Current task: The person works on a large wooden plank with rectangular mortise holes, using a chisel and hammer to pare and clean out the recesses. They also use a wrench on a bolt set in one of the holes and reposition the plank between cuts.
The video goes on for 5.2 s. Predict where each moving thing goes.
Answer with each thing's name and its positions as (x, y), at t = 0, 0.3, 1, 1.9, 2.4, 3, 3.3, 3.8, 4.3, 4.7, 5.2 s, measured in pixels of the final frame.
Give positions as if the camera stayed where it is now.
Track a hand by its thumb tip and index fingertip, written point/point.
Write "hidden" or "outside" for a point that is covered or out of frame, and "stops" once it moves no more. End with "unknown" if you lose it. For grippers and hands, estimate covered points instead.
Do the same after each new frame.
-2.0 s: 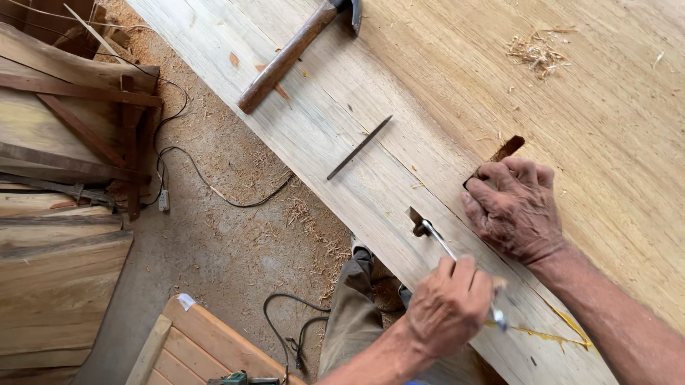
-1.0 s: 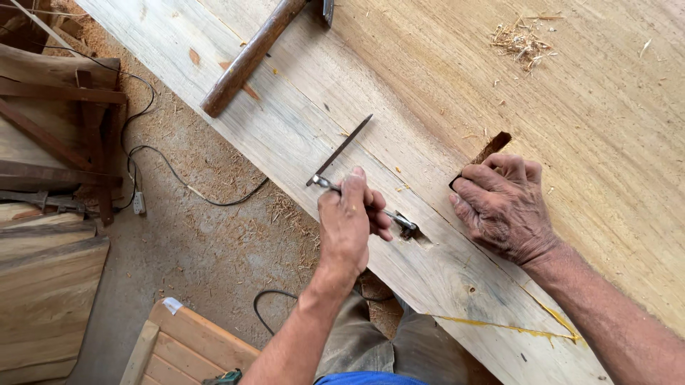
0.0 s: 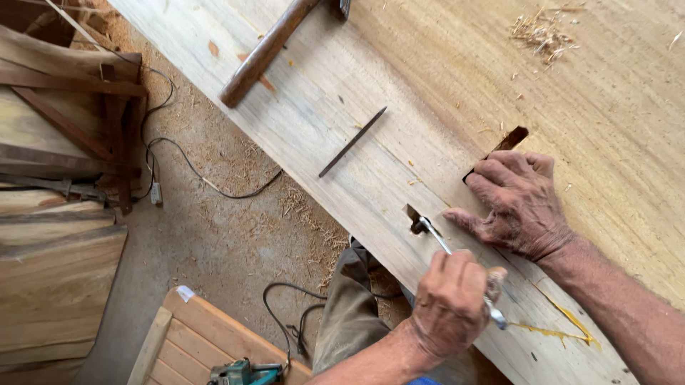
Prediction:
silver combination wrench: (460, 269) (423, 272) (409, 225) (465, 273) (383, 223) (396, 235) (450, 267) (434, 269) (382, 210) (396, 223) (412, 252)
left hand: (500, 276)/(477, 284) (451, 272)/(442, 279) (421, 194)/(427, 226) (502, 290)/(474, 298) (379, 193)/(400, 229) (411, 207)/(421, 235) (481, 257)/(462, 277) (480, 291)/(444, 295) (361, 168)/(383, 213) (400, 190)/(414, 231) (437, 217)/(431, 237)
right hand: (449, 218)/(471, 187) (455, 218)/(477, 185) (454, 220)/(475, 185) (463, 211)/(479, 182) (474, 198)/(478, 185) (468, 202)/(471, 189) (467, 200)/(468, 186) (472, 202)/(473, 182) (450, 251)/(478, 179) (448, 248)/(473, 178) (446, 230)/(466, 177)

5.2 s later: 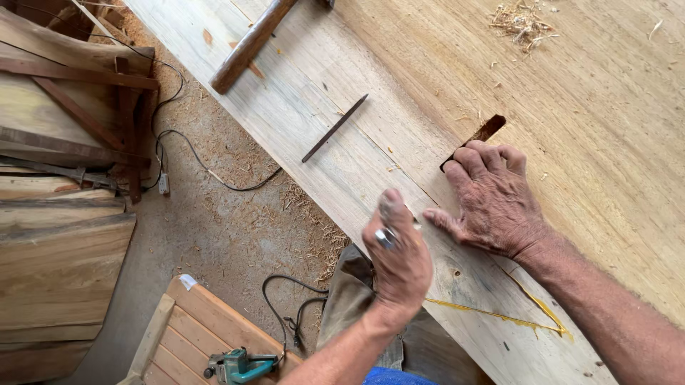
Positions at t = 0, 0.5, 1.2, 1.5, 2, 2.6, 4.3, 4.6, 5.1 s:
silver combination wrench: (389, 236) (413, 265) (365, 193) (372, 233) (445, 262) (361, 223) hidden (222, 171) (113, 72)
thin dark metal chisel: (335, 128) (335, 128) (335, 128) (335, 128) (335, 128) (335, 128) (335, 128) (335, 128) (339, 41)
left hand: (412, 202)/(409, 223) (455, 267)/(441, 278) (381, 164)/(399, 209) (374, 197)/(402, 228) (492, 268)/(479, 271) (355, 197)/(376, 237) (290, 186)/(285, 200) (242, 150)/(243, 165) (136, 48)/(149, 71)
right hand: (430, 219)/(451, 168) (438, 214)/(457, 166) (443, 220)/(462, 174) (438, 220)/(456, 174) (441, 215)/(459, 173) (446, 203)/(459, 172) (425, 115)/(445, 111) (430, 111)/(450, 108) (387, 26)/(407, 24)

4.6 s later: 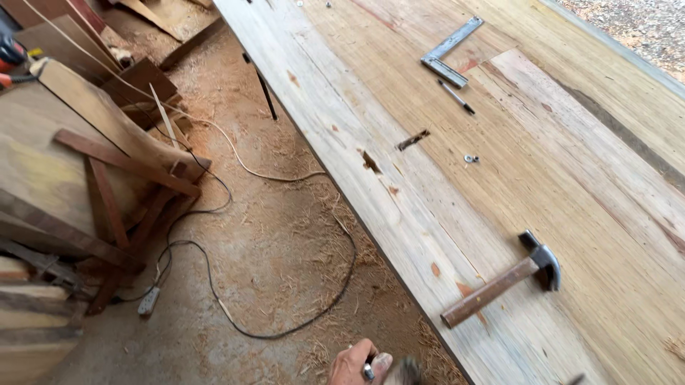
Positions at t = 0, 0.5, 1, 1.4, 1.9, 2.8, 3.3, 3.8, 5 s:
silver combination wrench: (368, 371) (325, 258) (359, 105) (369, 108) stops
claw hammer with wooden handle: (503, 284) (503, 284) (544, 266) (507, 258) (507, 258) (507, 258) (507, 258) (507, 258) (461, 220)
thin dark metal chisel: (576, 380) (528, 293) (498, 237) (492, 221) stops
left hand: (388, 351)/(372, 360) (340, 242)/(331, 255) (356, 141)/(361, 137) (352, 144)/(364, 138) (351, 164)/(364, 145) (355, 157)/(366, 143) (359, 147)/(370, 130) (374, 119)/(381, 89) (428, 197)/(416, 220)
right hand: (563, 366)/(575, 366) (515, 277)/(527, 279) (495, 270)/(510, 276) (434, 204)/(442, 200) (428, 183)/(433, 181) (427, 169)/(428, 170) (424, 174)/(427, 173) (432, 193)/(442, 189) (471, 236)/(459, 237)

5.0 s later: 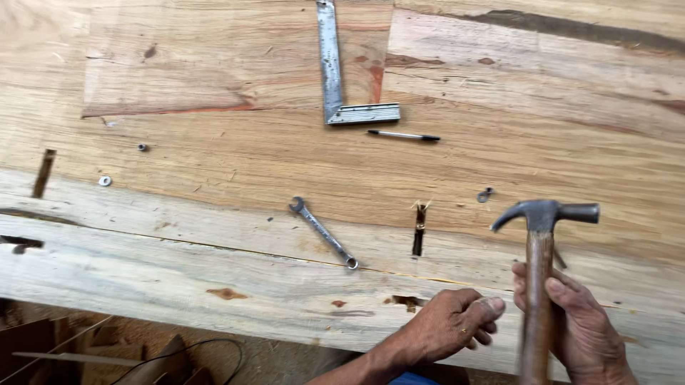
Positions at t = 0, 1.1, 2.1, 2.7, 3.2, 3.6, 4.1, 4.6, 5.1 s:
silver combination wrench: (323, 233) (323, 233) (323, 233) (323, 233) (323, 233) (323, 233) (343, 218) (449, 243) (438, 240)
claw hammer with wooden handle: (539, 287) (353, 323) (357, 347) (293, 308) (293, 297) (276, 281) (266, 276) (306, 249) (375, 206)
left hand: (501, 304)/(494, 317) (346, 341)/(333, 330) (340, 359)/(330, 354) (298, 329)/(290, 319) (307, 319)/(303, 322) (292, 301)/(296, 311) (283, 294)/(290, 298) (324, 266)/(326, 274) (387, 233)/(375, 231)
right hand: (549, 281)/(518, 269) (471, 275)/(488, 252) (469, 285)/(489, 259) (422, 252)/(425, 235) (443, 209)/(451, 218) (365, 253)/(377, 249) (363, 249)/(364, 254) (475, 277)/(469, 259) (466, 275)/(454, 254)

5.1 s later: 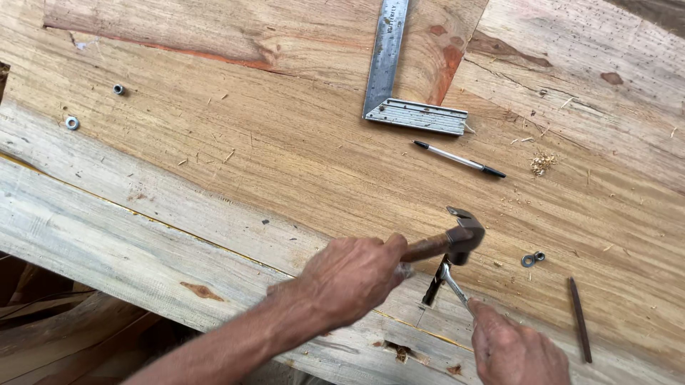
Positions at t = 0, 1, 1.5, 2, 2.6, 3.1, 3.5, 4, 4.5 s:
silver combination wrench: (464, 298) (471, 309) (509, 290) (519, 293) stops
claw hammer with wooden handle: (405, 255) (358, 285) (247, 296) (238, 307) (238, 311) (241, 310) (242, 311) (244, 310) (240, 285)
left hand: (407, 277)/(393, 263) (368, 306)/(353, 293) (264, 303)/(258, 301) (258, 306)/(252, 291) (263, 304)/(257, 289) (265, 306)/(261, 292) (266, 306)/(261, 290) (266, 306)/(262, 290) (243, 296)/(231, 282)
right hand: (480, 330)/(473, 298) (486, 328)/(485, 307) (507, 320)/(520, 290) (411, 338)/(428, 279) (416, 334)/(436, 275) (431, 352)/(441, 333) (421, 356)/(429, 333) (418, 353)/(424, 332) (507, 348)/(512, 341)

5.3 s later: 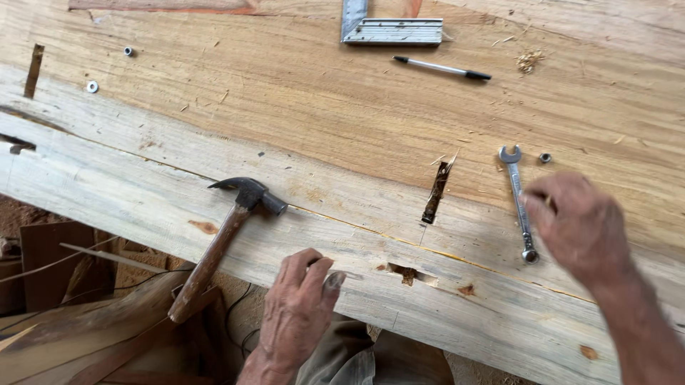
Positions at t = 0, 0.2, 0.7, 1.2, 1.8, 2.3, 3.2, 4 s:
thin dark metal chisel: (603, 220) (603, 220) (603, 220) (604, 227) (394, 267) (381, 275) (359, 314) (321, 285)
small flat metal washer: (527, 200) (443, 277) (446, 305) (424, 343) outside (424, 374) outside (422, 384)
left hand: (340, 279)/(332, 261) (364, 275)/(358, 258) (379, 284)/(383, 268) (637, 252)/(627, 240) (424, 286)/(414, 280) (402, 285)/(402, 287) (410, 310)/(380, 312) (389, 296)/(357, 302)
right hand: (520, 204)/(524, 202) (448, 274)/(449, 273) (449, 310)/(453, 306) (424, 344)/(427, 332) outside/(442, 381) (419, 380)/(426, 369) outside/(428, 384) outside/(420, 381)

